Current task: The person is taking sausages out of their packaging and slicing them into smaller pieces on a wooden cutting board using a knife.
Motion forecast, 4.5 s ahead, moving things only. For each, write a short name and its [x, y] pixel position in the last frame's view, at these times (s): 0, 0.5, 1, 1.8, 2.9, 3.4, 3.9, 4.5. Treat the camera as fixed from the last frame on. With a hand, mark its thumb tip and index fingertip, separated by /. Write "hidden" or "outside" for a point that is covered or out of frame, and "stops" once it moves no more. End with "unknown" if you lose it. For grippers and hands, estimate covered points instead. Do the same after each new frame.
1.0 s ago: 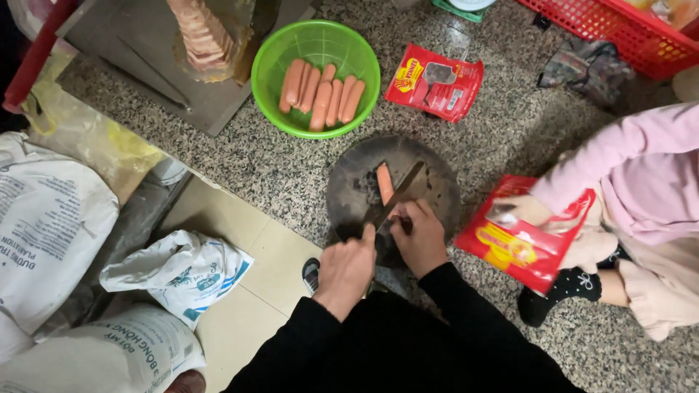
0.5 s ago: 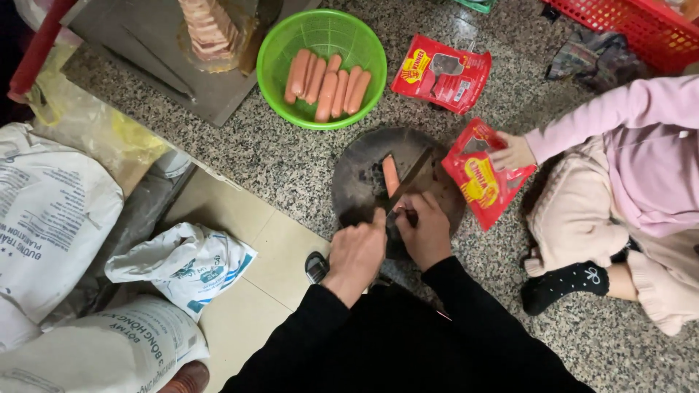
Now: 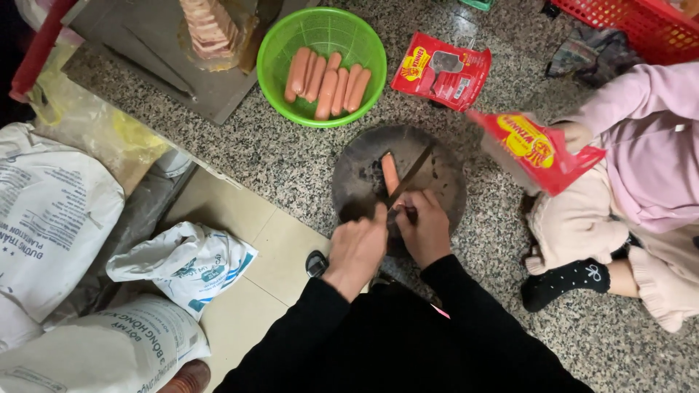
wooden-handled knife: [402, 183] [391, 212] [402, 198] [371, 204] [407, 175] [408, 171] [392, 183] [392, 183]
pink sausage: [391, 177] [393, 180] [393, 178] [393, 177] [373, 49] [373, 49] hidden hidden
red sausage package: [441, 72] [441, 72] [441, 72] [441, 72] [462, 61] [467, 23] [358, 25] [352, 47]
empty red sausage wrapper: [535, 151] [535, 151] [535, 151] [535, 151] [535, 151] [535, 151] [535, 151] [686, 47]
left hand: [381, 230]/[377, 207] [363, 258]/[360, 233] [376, 247]/[373, 220] [359, 249]/[350, 231] [389, 211]/[394, 172] [396, 208]/[395, 175] [338, 146]/[318, 121] [319, 104]/[314, 104]
right hand: [399, 211]/[401, 208] [403, 217]/[407, 209] [402, 211]/[408, 205] [395, 206]/[407, 205] [485, 80]/[509, 76] [473, 29]/[468, 20] [460, 96]/[473, 76] [530, 139]/[571, 119]

